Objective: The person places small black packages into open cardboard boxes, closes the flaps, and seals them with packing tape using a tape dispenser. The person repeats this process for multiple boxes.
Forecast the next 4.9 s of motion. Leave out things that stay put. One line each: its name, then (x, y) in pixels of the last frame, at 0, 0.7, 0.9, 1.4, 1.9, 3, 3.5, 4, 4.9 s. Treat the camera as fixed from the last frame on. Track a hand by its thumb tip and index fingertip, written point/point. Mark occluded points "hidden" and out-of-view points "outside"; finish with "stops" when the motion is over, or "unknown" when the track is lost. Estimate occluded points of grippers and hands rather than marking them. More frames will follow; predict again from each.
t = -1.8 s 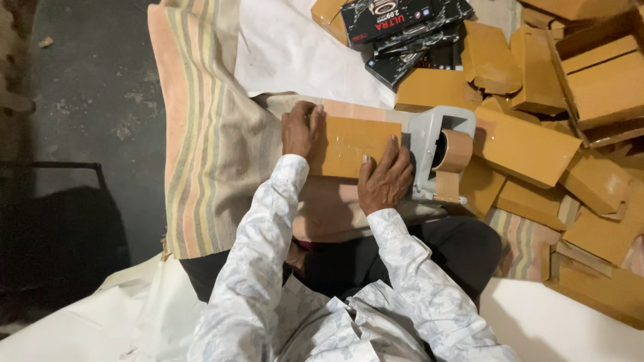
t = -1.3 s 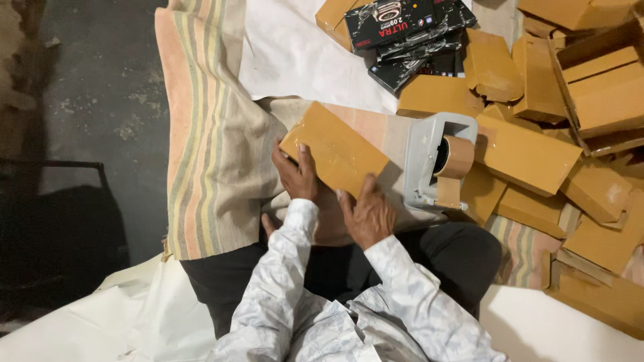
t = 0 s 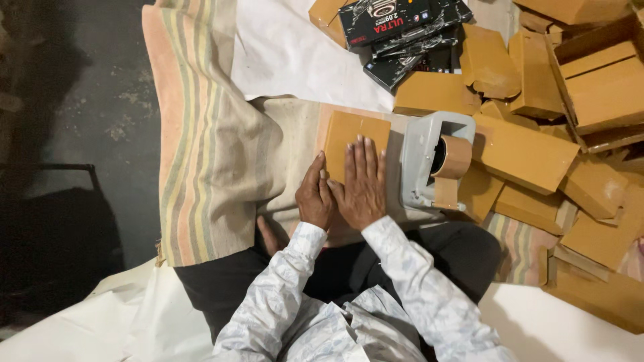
brown cardboard box: (355, 159) (355, 164) (357, 163) (355, 159) (360, 155) (370, 168) (401, 125) hidden hidden
brown cardboard box: (605, 85) (605, 85) (605, 85) (605, 85) (605, 85) (605, 85) (605, 85) (605, 85) (627, 68)
left hand: (320, 173)/(321, 153) (321, 169)/(319, 155) (323, 169)/(321, 154) (322, 168)/(320, 154) (324, 167)/(325, 151) (333, 167)/(333, 160) (328, 151)/(330, 142) (347, 157)/(333, 132) (349, 158)/(335, 133)
right hand: (331, 179)/(352, 143) (337, 108)/(353, 110) (325, 124)/(340, 97) (356, 159)/(382, 135) (334, 184)/(353, 149) (370, 212)/(383, 206) (415, 179)/(405, 170) outside (575, 97)/(575, 82)

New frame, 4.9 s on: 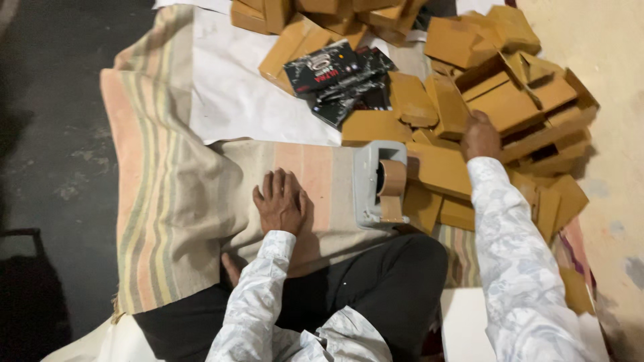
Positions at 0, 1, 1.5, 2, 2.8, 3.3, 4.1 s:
brown cardboard box: (500, 101) (299, 197) (304, 184) (299, 177) (310, 207) (320, 194) (317, 190)
black ULTRA package: (322, 66) (322, 66) (318, 71) (321, 77) (372, 77) (389, 165) (390, 187)
left hand: (302, 193)/(287, 172) (227, 214)/(240, 198) (243, 213)/(251, 207) (235, 216)/(245, 207) (276, 227)/(259, 205) (302, 181)/(301, 180) (303, 206)/(299, 169)
right hand: (473, 125)/(470, 114) (348, 168)/(348, 165) (300, 106)/(288, 73) (308, 101)/(303, 80) (401, 98)/(403, 89) (418, 188)/(428, 178) (416, 206)/(415, 195)

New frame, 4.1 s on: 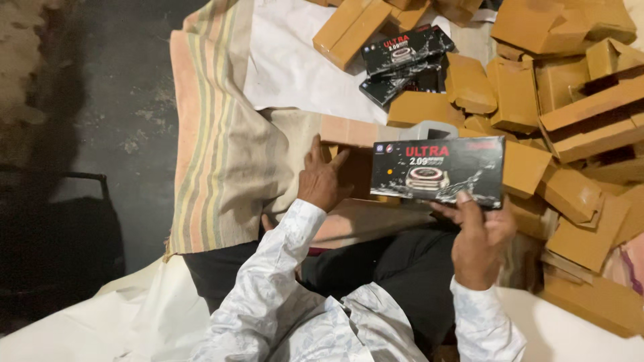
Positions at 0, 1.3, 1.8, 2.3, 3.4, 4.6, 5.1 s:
brown cardboard box: (357, 173) (360, 170) (358, 172) (359, 174) (351, 171) (343, 183) (337, 184)
black ULTRA package: (438, 171) (363, 169) (363, 169) (363, 169) (363, 169) hidden hidden
left hand: (342, 185)/(343, 147) (351, 195)/(341, 148) (349, 186)/(346, 160) (346, 188)/(343, 160) (357, 193)/(328, 137) (404, 229)/(423, 161) (399, 226)/(437, 172)
right hand: (463, 194)/(463, 183) (409, 176)/(416, 165) (388, 200)/(394, 180) (393, 183)/(400, 178) (353, 204)/(377, 173) (434, 191)/(430, 203) (437, 194)/(434, 206)

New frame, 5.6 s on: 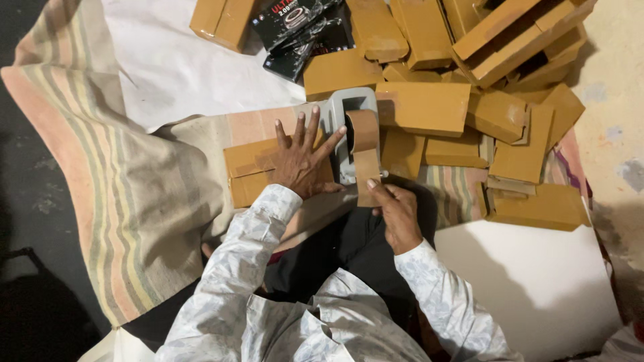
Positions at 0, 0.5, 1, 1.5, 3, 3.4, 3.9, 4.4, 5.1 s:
strip of brown packing tape: (368, 192) (371, 202) (363, 200) (327, 215) hidden hidden hidden hidden hidden
left hand: (340, 197)/(345, 130) (339, 197)/(333, 123) (339, 196)/(327, 119) (308, 189)/(247, 138) (293, 191)/(232, 153) (283, 201)/(227, 160) (288, 199)/(223, 166) (266, 134)/(233, 144) (243, 147)/(227, 136)
right hand: (371, 184)/(366, 188) (373, 197)/(369, 203) (361, 200)/(362, 206) (334, 219)/(338, 212) (232, 146)/(239, 120) (259, 131)/(268, 108) (282, 137)/(292, 111) (293, 123)/(295, 111) (246, 144)/(258, 128)

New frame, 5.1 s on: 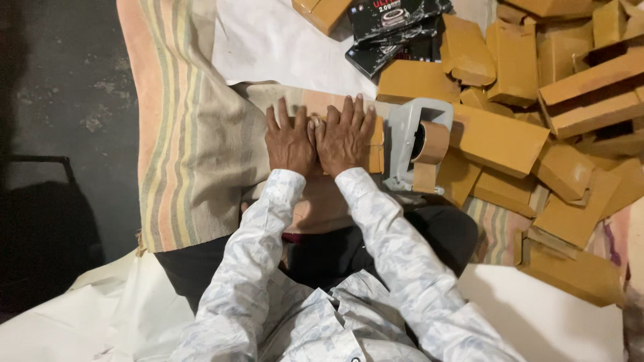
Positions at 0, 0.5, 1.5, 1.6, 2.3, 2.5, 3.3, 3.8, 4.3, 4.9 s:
brown cardboard box: (335, 144) (337, 140) (332, 138) (335, 141) (340, 124) (325, 132) (316, 134) (337, 158) (333, 162) (340, 161)
left hand: (314, 123)/(302, 108) (336, 174)/(318, 111) (320, 171)/(317, 101) (318, 171)/(323, 104) (316, 137)/(314, 106) (322, 174)/(318, 129) (272, 130)/(265, 113) (296, 153)/(283, 138) (368, 136)/(362, 134) (323, 174)/(286, 148)
right hand: (318, 121)/(332, 110) (326, 141)/(334, 105) (332, 176)/(336, 105) (329, 166)/(336, 99) (358, 131)/(360, 104) (333, 175)/(338, 133) (296, 114)/(304, 85) (363, 150)/(373, 126) (371, 147)/(378, 124) (329, 124)/(360, 97)

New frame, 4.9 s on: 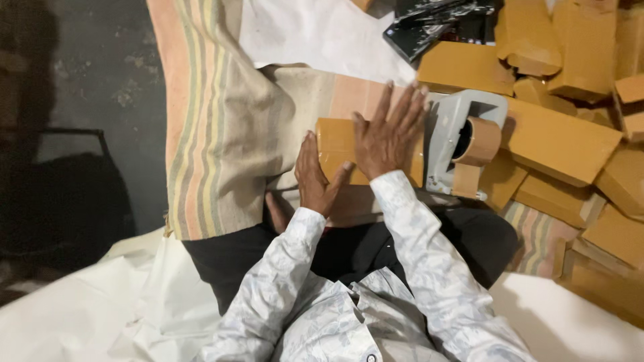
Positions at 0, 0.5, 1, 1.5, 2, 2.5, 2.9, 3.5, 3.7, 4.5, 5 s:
brown cardboard box: (367, 153) (364, 152) (366, 150) (367, 140) (368, 135) (367, 146) (356, 141) (376, 131) (361, 126) (359, 139) (352, 137)
left hand: (348, 166)/(311, 137) (347, 172)/(306, 135) (348, 171)/(306, 131) (330, 102)/(322, 89) (326, 127)/(316, 106) (359, 126)/(343, 113) (346, 186)/(323, 111) (372, 167)/(339, 143) (358, 145)/(327, 125) (344, 118)/(304, 94) (322, 114)/(297, 98)
right hand: (358, 113)/(393, 84) (338, 106)/(369, 66) (377, 108)/(400, 75) (368, 135)/(386, 105) (367, 134)/(385, 106) (362, 139)/(377, 109) (355, 94)/(362, 98) (386, 92)/(410, 61) (375, 112)/(397, 82) (401, 95)/(395, 88) (393, 144)/(410, 119)

